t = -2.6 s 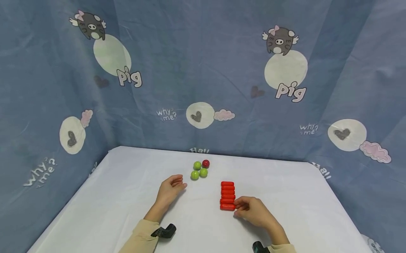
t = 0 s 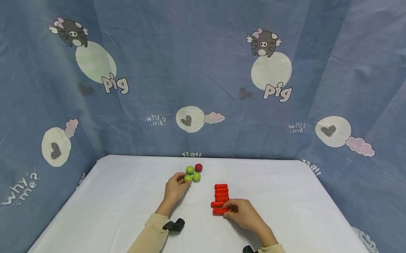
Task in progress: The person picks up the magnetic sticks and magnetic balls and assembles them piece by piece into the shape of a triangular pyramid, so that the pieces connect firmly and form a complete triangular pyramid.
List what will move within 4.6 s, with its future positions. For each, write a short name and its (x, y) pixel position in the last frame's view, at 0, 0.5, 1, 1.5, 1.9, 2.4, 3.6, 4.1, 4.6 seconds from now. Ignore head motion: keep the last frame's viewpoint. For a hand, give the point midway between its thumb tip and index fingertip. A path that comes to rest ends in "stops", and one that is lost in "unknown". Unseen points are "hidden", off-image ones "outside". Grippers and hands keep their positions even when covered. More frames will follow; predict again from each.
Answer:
green magnetic ball: (188, 179) (186, 181) (185, 189) (182, 196) (183, 204) (186, 212) (192, 216) stops
red magnetic stick: (221, 212) (221, 211) (220, 211) (219, 212) (217, 213) (215, 215) (210, 216) stops
left hand: (183, 176) (181, 180) (179, 186) (178, 195) (179, 201) (181, 210) (188, 215) stops
right hand: (217, 212) (217, 211) (217, 212) (215, 212) (213, 214) (211, 216) (206, 217) (204, 218) (203, 219)

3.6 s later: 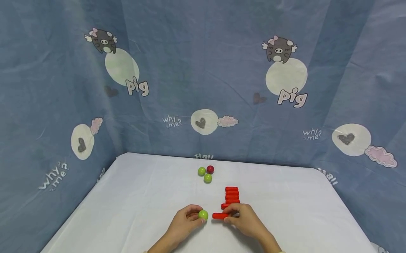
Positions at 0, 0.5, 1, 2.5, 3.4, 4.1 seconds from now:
green magnetic ball: (203, 215) (203, 216) (204, 216) (203, 217) (205, 218) (212, 222)
red magnetic stick: (221, 216) (218, 217) (218, 218) (216, 220) (214, 228) (216, 238)
right hand: (217, 217) (214, 218) (214, 219) (212, 222) (212, 228) (209, 223)

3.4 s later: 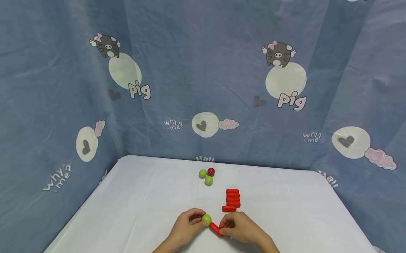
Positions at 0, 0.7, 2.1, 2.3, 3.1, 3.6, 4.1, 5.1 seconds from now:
green magnetic ball: (207, 220) (213, 223) (226, 223) (229, 223) stops
red magnetic stick: (216, 230) (218, 239) (229, 239) stops
red magnetic stick: (229, 209) (229, 209) (229, 209) (229, 209) (229, 209) (229, 209) (229, 208) (218, 211)
left hand: (201, 218) (206, 221) (209, 215) (211, 212) (219, 206) (221, 208) (221, 208) (211, 211)
right hand: (214, 230) (211, 225) (218, 222) (221, 222) stops

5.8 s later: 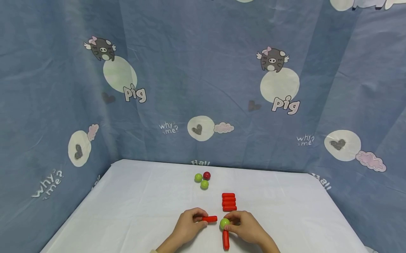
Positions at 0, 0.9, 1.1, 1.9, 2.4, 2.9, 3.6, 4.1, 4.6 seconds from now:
red magnetic stick: (226, 240) (224, 237) (224, 237) (222, 236) (221, 236) (219, 235) stops
left hand: (202, 219) (203, 221) (203, 221) (203, 221) (203, 221) (203, 221) (203, 221) (202, 216) (196, 209)

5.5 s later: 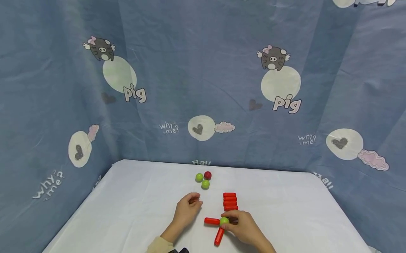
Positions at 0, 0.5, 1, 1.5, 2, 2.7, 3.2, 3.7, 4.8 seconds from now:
left hand: (195, 197) (195, 192) (196, 188) (198, 186) stops

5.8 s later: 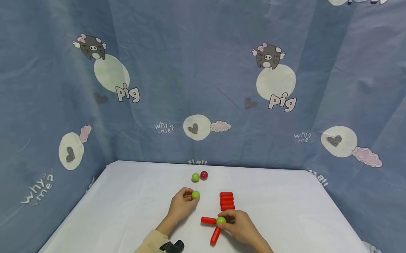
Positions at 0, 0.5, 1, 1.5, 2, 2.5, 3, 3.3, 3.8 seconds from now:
green magnetic ball: (195, 195) (191, 203) (190, 210) (191, 214) (193, 217) stops
left hand: (190, 195) (186, 202) (185, 210) (186, 214) (189, 217) stops

